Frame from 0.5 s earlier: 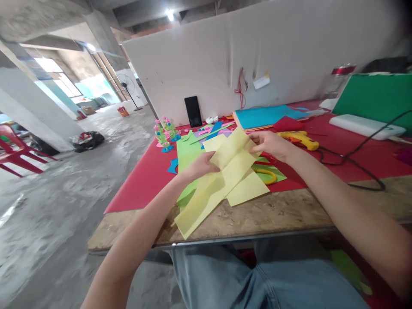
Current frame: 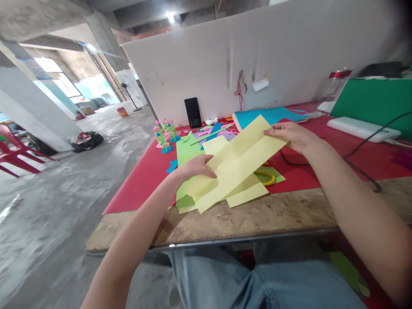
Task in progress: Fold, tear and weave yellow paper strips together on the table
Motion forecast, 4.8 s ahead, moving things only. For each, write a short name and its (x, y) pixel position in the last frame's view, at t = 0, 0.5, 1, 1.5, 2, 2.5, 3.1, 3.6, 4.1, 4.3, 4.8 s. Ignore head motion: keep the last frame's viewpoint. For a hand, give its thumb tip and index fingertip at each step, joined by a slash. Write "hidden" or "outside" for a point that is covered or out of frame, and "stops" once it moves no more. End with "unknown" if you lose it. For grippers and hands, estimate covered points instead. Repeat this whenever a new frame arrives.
long creased yellow paper sheet: (232, 163) (232, 137) (199, 167) (204, 166) (214, 167) (215, 169) (218, 161) (220, 157) (225, 163) (224, 145) (227, 157)
left hand: (216, 178)/(222, 166) (183, 141)/(184, 141) (222, 156)/(224, 146) (227, 166)/(223, 152) (225, 162)/(222, 159) (225, 158)/(226, 159) (216, 152)/(216, 155) (210, 156)/(208, 159) (217, 158)/(216, 161) (204, 147)/(203, 149) (216, 155)/(217, 154)
right hand: (263, 133)/(261, 132) (264, 126)/(262, 127) (229, 153)/(226, 151) (227, 158)/(226, 152) (227, 158)/(226, 153) (228, 157)/(227, 157) (253, 131)/(251, 133) (276, 119)/(274, 121) (232, 156)/(231, 158) (256, 136)/(256, 141) (230, 151)/(227, 152)

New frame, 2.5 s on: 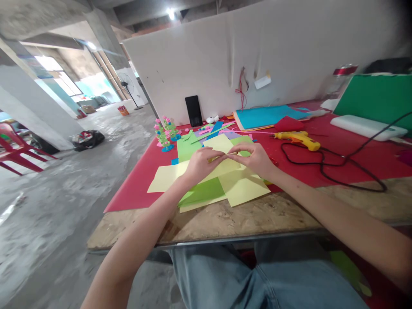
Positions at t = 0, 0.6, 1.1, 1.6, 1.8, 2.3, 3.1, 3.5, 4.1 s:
long creased yellow paper sheet: (216, 168) (219, 160) (221, 156) (226, 162) (225, 143) (228, 156) (245, 158) (246, 156) (248, 156)
left hand: (226, 157)/(227, 157) (217, 150)/(217, 154) (211, 154)/(209, 158) (218, 157)/(217, 159) (205, 146)/(204, 148) (217, 154)/(218, 152) (213, 149)/(220, 151) (220, 160)/(221, 164) (216, 150)/(219, 146)
right hand: (230, 155)/(228, 156) (255, 130)/(252, 131) (278, 117)/(276, 119) (233, 154)/(232, 156) (258, 134)/(258, 140) (231, 150)/(228, 150) (241, 150)/(241, 154) (242, 149)/(243, 152) (236, 150)/(236, 155)

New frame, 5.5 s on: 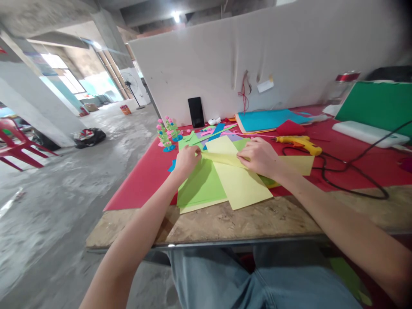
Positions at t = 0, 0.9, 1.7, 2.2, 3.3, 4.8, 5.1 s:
left hand: (197, 153)/(201, 153) (229, 163)/(232, 162) (191, 145)/(194, 144) (230, 161)/(231, 161) (230, 161)/(232, 161) (219, 154)/(220, 156) (209, 149)/(210, 151)

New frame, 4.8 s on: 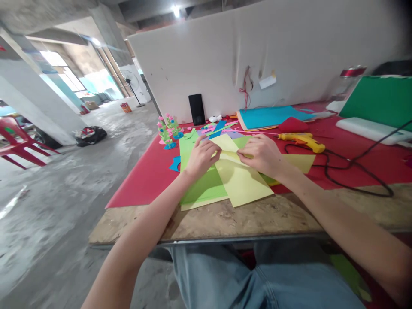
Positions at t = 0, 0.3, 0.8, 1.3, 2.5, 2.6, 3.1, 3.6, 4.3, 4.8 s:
long creased yellow paper sheet: (251, 162) (252, 156) (251, 156) (247, 160) (245, 154) (242, 151) (234, 141) (221, 164) (220, 163) (226, 162)
left hand: (220, 151)/(221, 153) (209, 147)/(210, 149) (205, 146)/(205, 141) (222, 158)/(223, 158) (222, 156)/(222, 158) (219, 155)/(220, 156) (208, 147)/(207, 143) (223, 155)/(224, 157) (225, 157)/(219, 159) (231, 162)/(219, 165)
right hand: (238, 154)/(240, 159) (243, 150)/(245, 157) (247, 148)/(246, 153) (239, 150)/(235, 147) (244, 146)/(243, 148) (249, 142)/(248, 145) (257, 137)/(256, 140) (238, 151)/(237, 153) (232, 154)/(230, 154) (235, 154)/(234, 157)

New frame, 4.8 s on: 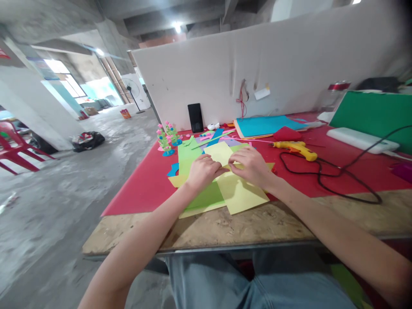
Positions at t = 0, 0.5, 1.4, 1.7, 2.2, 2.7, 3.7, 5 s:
long creased yellow paper sheet: (224, 169) (233, 167) (217, 151) (211, 126) (224, 162) (228, 167) (229, 179) (216, 165)
left hand: (228, 169)/(217, 172) (227, 167)/(222, 168) (208, 152)/(206, 154) (192, 140)/(193, 144) (221, 160)/(222, 159) (230, 170)/(233, 168) (227, 171)/(226, 172) (208, 154)/(214, 144)
right hand: (233, 162)/(231, 165) (230, 165)/(229, 167) (264, 140)/(263, 143) (267, 136)/(268, 137) (233, 157)/(233, 156) (230, 162)/(228, 156) (241, 150)/(239, 148) (244, 146)/(241, 145)

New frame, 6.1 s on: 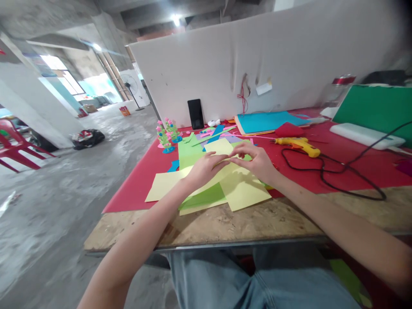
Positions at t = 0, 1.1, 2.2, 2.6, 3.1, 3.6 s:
long creased yellow paper sheet: (211, 172) (237, 150) (214, 180) (214, 187) (224, 187) (230, 201)
left hand: (228, 163)/(231, 159) (203, 155)/(193, 167) (232, 170)/(231, 155) (234, 167)/(234, 153) (216, 155)/(223, 153) (217, 150)/(224, 154)
right hand: (231, 161)/(232, 156) (284, 118)/(285, 118) (232, 157)/(230, 149) (228, 162)/(225, 154) (233, 156)/(230, 154) (233, 154)/(229, 156)

